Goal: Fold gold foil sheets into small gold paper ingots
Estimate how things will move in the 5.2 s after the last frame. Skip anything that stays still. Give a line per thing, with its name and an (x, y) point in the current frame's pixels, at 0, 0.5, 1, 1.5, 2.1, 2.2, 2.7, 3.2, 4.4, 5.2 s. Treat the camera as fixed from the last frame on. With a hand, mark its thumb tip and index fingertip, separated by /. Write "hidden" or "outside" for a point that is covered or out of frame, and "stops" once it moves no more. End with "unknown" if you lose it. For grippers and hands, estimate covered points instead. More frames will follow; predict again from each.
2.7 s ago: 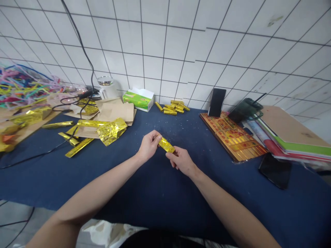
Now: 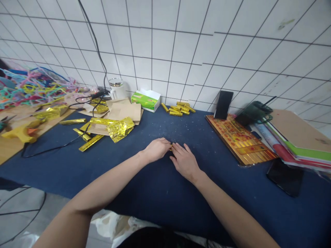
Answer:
left hand: (170, 149)/(171, 151) (168, 149)/(169, 150) (169, 150)/(168, 151) (169, 150)/(171, 149) (170, 149)/(172, 147) (170, 149)/(172, 147) (170, 147)/(171, 144) (167, 149)/(165, 147) (174, 145)/(171, 145) (175, 145)/(172, 145)
right hand: (172, 156)/(169, 148) (172, 156)/(169, 148) (171, 158)/(169, 149) (171, 157)/(169, 147) (171, 157)/(169, 150) (171, 157)/(169, 150) (171, 159)/(169, 150) (172, 158)/(168, 151) (179, 146)/(177, 151) (176, 148)/(177, 153)

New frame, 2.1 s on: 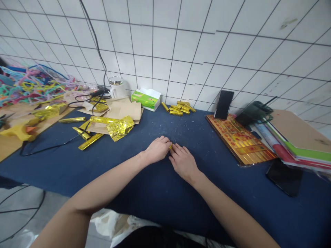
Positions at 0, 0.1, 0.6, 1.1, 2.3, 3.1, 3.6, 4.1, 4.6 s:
folded gold foil strip: (171, 147) (170, 147) (171, 145) (171, 146) (175, 142) stops
left hand: (170, 148)/(172, 146) (170, 148)/(172, 146) (170, 146)/(171, 143) (167, 149)/(165, 146) (174, 144)/(171, 144) (175, 144)/(172, 144) (175, 144)/(173, 145) stops
right hand: (171, 157)/(169, 150) (171, 157)/(169, 149) (171, 158)/(169, 149) (172, 157)/(168, 150) (179, 145)/(177, 150) (176, 148)/(177, 152) (177, 146)/(177, 151) (176, 148)/(176, 151) (176, 148)/(177, 148)

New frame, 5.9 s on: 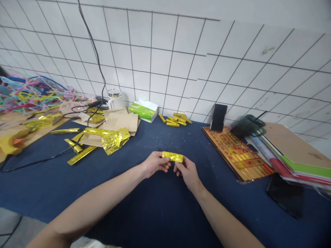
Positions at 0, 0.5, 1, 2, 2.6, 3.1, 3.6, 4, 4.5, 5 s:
left hand: (172, 159)/(171, 160) (173, 161)/(172, 160) (170, 160)/(168, 159) (169, 152)/(163, 154) (169, 153)/(163, 153) (166, 152)/(166, 147) (166, 153)/(164, 147) (164, 154)/(163, 148) (163, 155)/(164, 151) (162, 154)/(165, 153)
right hand: (175, 162)/(174, 163) (176, 162)/(175, 165) (174, 161)/(173, 166) (171, 165)/(171, 171) (170, 166)/(170, 175) (171, 167)/(172, 175) (175, 160)/(175, 167) (176, 160)/(179, 169) (175, 163)/(179, 170) (163, 177)/(164, 164)

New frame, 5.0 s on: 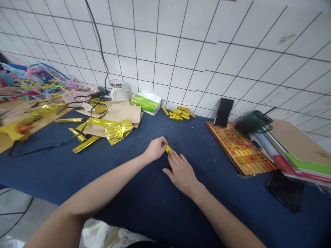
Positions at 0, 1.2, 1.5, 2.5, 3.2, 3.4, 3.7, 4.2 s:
left hand: (164, 146)/(167, 145) (171, 169)/(173, 149) (172, 170)/(174, 150) (172, 173)/(173, 150) (167, 154)/(170, 145) (167, 153)/(169, 149) (163, 149)/(170, 148) (165, 154)/(171, 147)
right hand: (165, 168)/(166, 156) (168, 179)/(170, 162) (169, 185)/(171, 166) (173, 173)/(173, 157) (181, 169)/(177, 154) unknown

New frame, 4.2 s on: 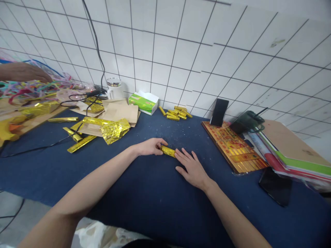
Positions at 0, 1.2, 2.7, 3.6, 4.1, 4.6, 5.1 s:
folded gold foil strip: (169, 152) (171, 153) (173, 157) (172, 162) (171, 159) (172, 159) (176, 171)
left hand: (163, 153)/(168, 147) (165, 148)/(168, 146) (171, 149)/(168, 153) (172, 153)/(170, 157) (171, 151)/(168, 154) (171, 148)/(168, 155) (175, 157)/(173, 164)
right hand: (177, 168)/(173, 154) (181, 158)/(180, 147) (175, 160)/(174, 164) (174, 161)/(173, 169) (174, 161)/(173, 167) (175, 161)/(174, 168) (173, 161)/(173, 171)

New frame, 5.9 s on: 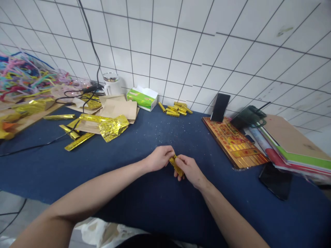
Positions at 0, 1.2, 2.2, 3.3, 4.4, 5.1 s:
folded gold foil strip: (176, 166) (173, 154) (173, 164) (177, 153) (170, 152) (171, 152)
left hand: (173, 152)/(172, 158) (167, 142)/(165, 150) (175, 155)/(171, 161) (169, 149)/(172, 146) (164, 144)/(161, 145) (162, 154)/(163, 156)
right hand: (175, 157)/(173, 165) (176, 158)/(176, 164) (174, 162)/(176, 171) (183, 151)/(183, 160) (176, 158)/(173, 157) (178, 156)/(176, 158)

